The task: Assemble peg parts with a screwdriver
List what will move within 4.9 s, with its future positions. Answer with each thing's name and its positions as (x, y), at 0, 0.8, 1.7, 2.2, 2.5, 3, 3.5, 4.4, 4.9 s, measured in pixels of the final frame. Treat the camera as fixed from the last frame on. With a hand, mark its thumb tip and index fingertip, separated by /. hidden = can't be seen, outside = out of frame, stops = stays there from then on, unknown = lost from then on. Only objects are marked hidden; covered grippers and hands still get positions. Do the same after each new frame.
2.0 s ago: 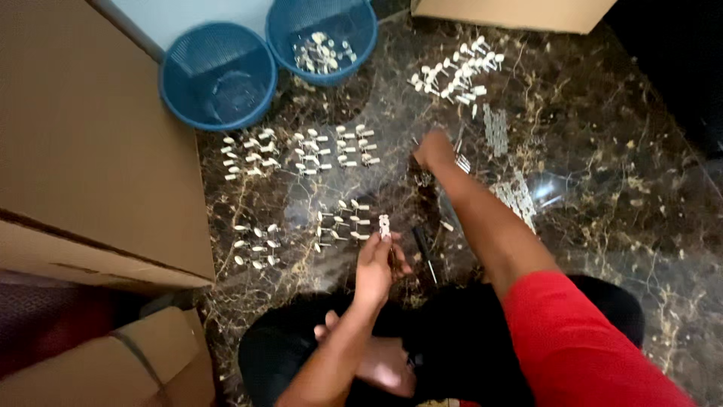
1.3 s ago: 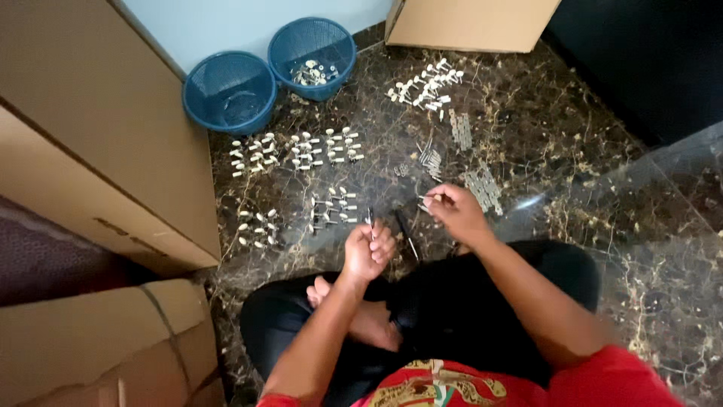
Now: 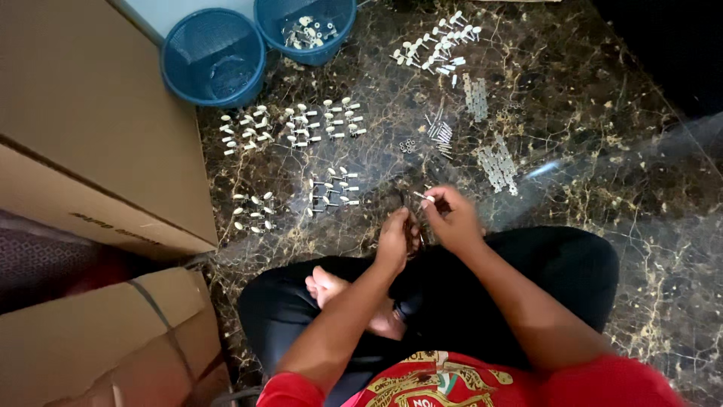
metal tuner mounting plate: (403, 207) (408, 203) (415, 211) (413, 219) (413, 217) (412, 214) (411, 211) (405, 215) (401, 217)
tuning peg with white knob: (426, 198) (421, 204) (419, 207) hidden hidden hidden (419, 211) (416, 218) (415, 222)
left hand: (405, 211)/(415, 222) (404, 211)/(414, 220) (413, 221)/(418, 224) (413, 224)/(417, 227) (407, 225)/(413, 223) (407, 224)/(413, 219) (408, 220)/(413, 228) (402, 213)/(411, 237) (403, 215)/(412, 241)
right hand: (427, 203)/(427, 196) (420, 203)/(416, 201) (419, 220)/(413, 209) (413, 213)/(403, 207) (406, 215)/(393, 211) (411, 225)/(410, 225) (418, 214)/(402, 196) (405, 224)/(399, 226) (414, 220)/(428, 223)

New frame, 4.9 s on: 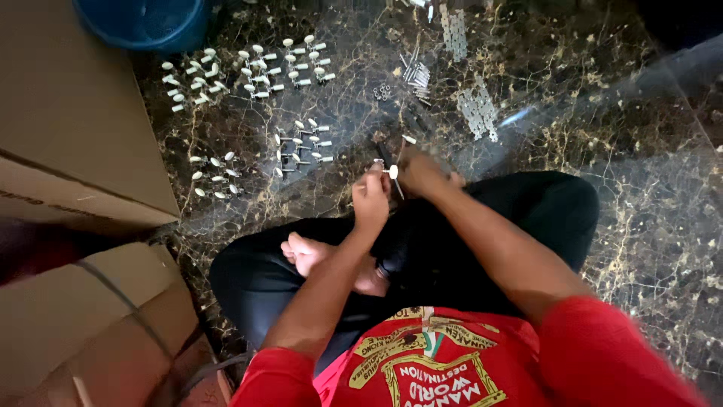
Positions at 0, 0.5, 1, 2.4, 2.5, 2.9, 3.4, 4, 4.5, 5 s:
metal tuner mounting plate: (377, 167) (374, 166) (378, 174) (412, 200) (413, 199) (404, 197) stops
tuning peg with white knob: (392, 172) (388, 169) (393, 170) (422, 193) (421, 193) (412, 190) (409, 190) (411, 195) (408, 191) (405, 189)
black-handled screwdriver: (387, 162) (391, 145) (424, 187) (437, 228) (437, 228) (422, 223) (416, 223) (417, 224) (410, 221) (400, 222)
left hand: (379, 166)/(390, 192) (375, 170)/(392, 183) (381, 177)/(391, 187) (423, 199)/(415, 197) (417, 197)/(409, 198) (410, 189)/(400, 196) (407, 193)/(399, 197) (414, 202)/(402, 206) (404, 198)/(398, 201) (409, 205)/(404, 201)
right hand: (391, 171)/(405, 174) (399, 156)/(402, 154) (420, 189)/(419, 142) (422, 203)/(408, 181) (422, 204)/(407, 183) (413, 202)/(400, 177) (409, 203)/(395, 178) (414, 208)/(399, 180) (409, 203)/(399, 173) (401, 207)/(392, 191)

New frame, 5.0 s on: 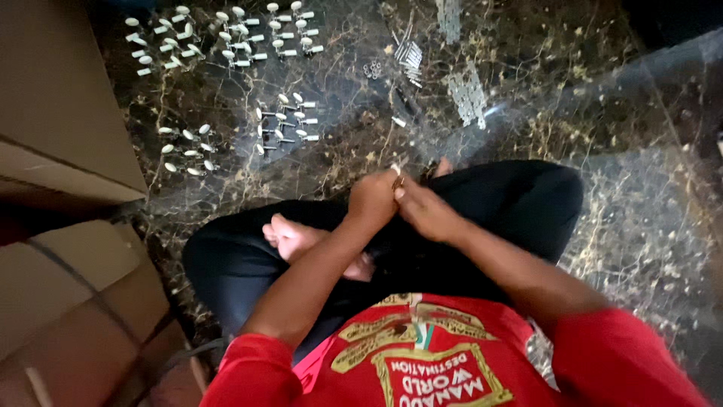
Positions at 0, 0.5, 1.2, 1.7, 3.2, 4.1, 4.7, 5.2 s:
metal tuner mounting plate: (396, 183) (307, 135) (277, 108) (346, 119) (402, 155) (391, 157) (395, 156) (398, 161)
tuning peg with white knob: (396, 172) (348, 114) (318, 89) (362, 90) (410, 154) (401, 165) (407, 165) (410, 164)
black-handled screwdriver: (413, 203) (412, 158) (367, 175) stops
left hand: (400, 188)/(394, 184) (300, 127)/(300, 134) (281, 118)/(291, 112) (348, 130)/(366, 142) (393, 160)/(403, 176) (401, 168)/(400, 179) (401, 169)/(406, 179) (402, 172)/(410, 178)
right hand: (395, 190)/(385, 173) (401, 158)/(398, 155) (318, 98)/(318, 87) (357, 101)/(356, 91) (400, 155)/(386, 154) (408, 167)/(382, 143) (407, 163)/(382, 133) (412, 165)/(392, 122)

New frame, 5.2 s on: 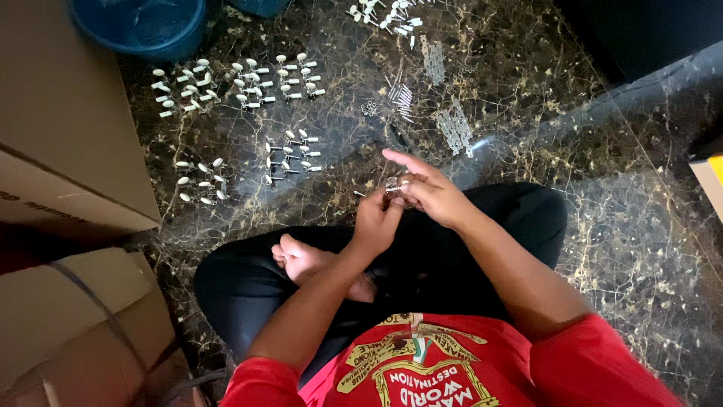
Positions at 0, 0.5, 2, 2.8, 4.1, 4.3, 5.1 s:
metal tuner mounting plate: (392, 188) (390, 194) (394, 199) (394, 196) (387, 196) (386, 194) (384, 201)
tuning peg with white knob: (402, 185) (400, 192) (406, 194) (407, 196) (403, 199) (400, 196) (393, 198)
black-handled screwdriver: (360, 194) (360, 194) (360, 194) (360, 194) (360, 194) (360, 196) (444, 243)
left hand: (396, 198)/(404, 203) (391, 199)/(398, 212) (388, 203)/(406, 214) (387, 197)/(402, 219) (391, 197)/(391, 220) (388, 195)/(385, 217) (384, 201)/(391, 206)
right hand: (405, 191)/(386, 153) (403, 194)/(376, 153) (410, 200)/(386, 154) (409, 201)/(386, 155) (389, 190)/(389, 183) (381, 195)/(383, 194) (401, 211)/(382, 194)

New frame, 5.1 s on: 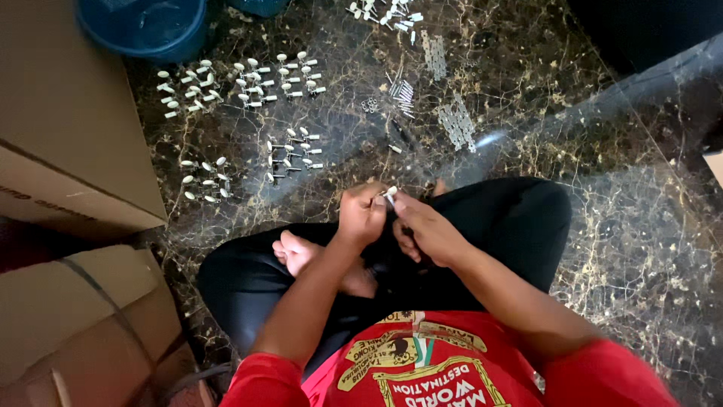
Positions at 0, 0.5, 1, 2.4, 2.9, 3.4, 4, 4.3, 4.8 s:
metal tuner mounting plate: (382, 197) (384, 205) (402, 215) (412, 228) (413, 227) (413, 224) (370, 175) (329, 170) (336, 158)
tuning peg with white knob: (391, 193) (388, 197) (410, 205) (416, 221) (416, 217) (412, 212) (431, 168) (431, 168) (415, 164)
black-handled screwdriver: (406, 227) (402, 232) (426, 233) (429, 246) (430, 245) (414, 236) (427, 215) (364, 194) (380, 188)
left hand: (381, 196)/(389, 201) (386, 204)/(388, 198) (415, 225)/(400, 212) (416, 230)/(408, 233) (414, 228)/(407, 227) (417, 232)/(410, 225) (373, 189)/(373, 186) (333, 166)/(329, 164) (343, 170)/(346, 166)
right hand: (399, 206)/(381, 189) (390, 209)/(373, 192) (412, 217)/(399, 191) (422, 235)/(410, 210) (417, 232)/(406, 218) (420, 237)/(412, 218) (435, 228)/(429, 217) (363, 200)/(367, 200) (444, 150)/(450, 156)

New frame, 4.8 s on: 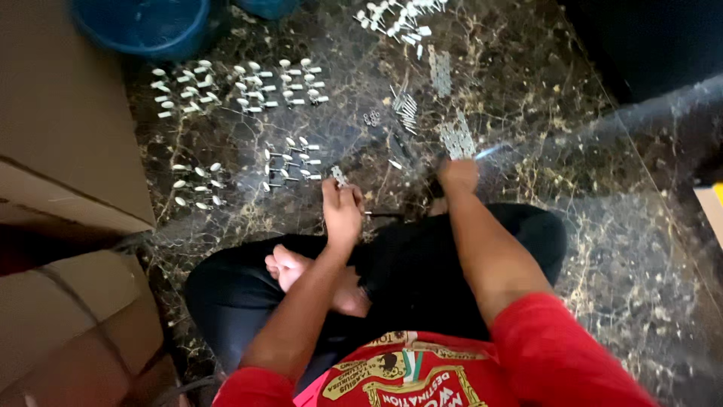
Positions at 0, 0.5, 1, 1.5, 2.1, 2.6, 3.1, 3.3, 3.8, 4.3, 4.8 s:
metal tuner mounting plate: (338, 176) (358, 175) (378, 186) (381, 190) (382, 198) (376, 187) (369, 187) (367, 189) (372, 182) (369, 184) (365, 184)
tuning peg with white knob: (426, 206) (410, 200) (395, 195) (386, 204) (383, 198) (377, 191) (365, 192) (362, 193) (371, 187) (369, 193) (360, 93)
left hand: (344, 189)/(348, 185) (359, 184)/(375, 189) (375, 194)/(385, 207) (379, 195)/(387, 211) (381, 199)/(388, 213) (375, 193)/(381, 207) (369, 195)/(378, 207) (365, 195)/(376, 208) (373, 190)/(385, 205) (366, 189)/(377, 205) (364, 192)/(375, 204)
right hand: (446, 170)/(451, 176) (440, 169)/(443, 172) (397, 195)/(394, 183) (387, 200)/(376, 192) (387, 196)/(374, 193) (381, 198)/(375, 191) (374, 186)/(366, 188) (371, 187)/(367, 189) (379, 191)/(369, 181) (380, 195)/(373, 186) (364, 102)/(363, 96)

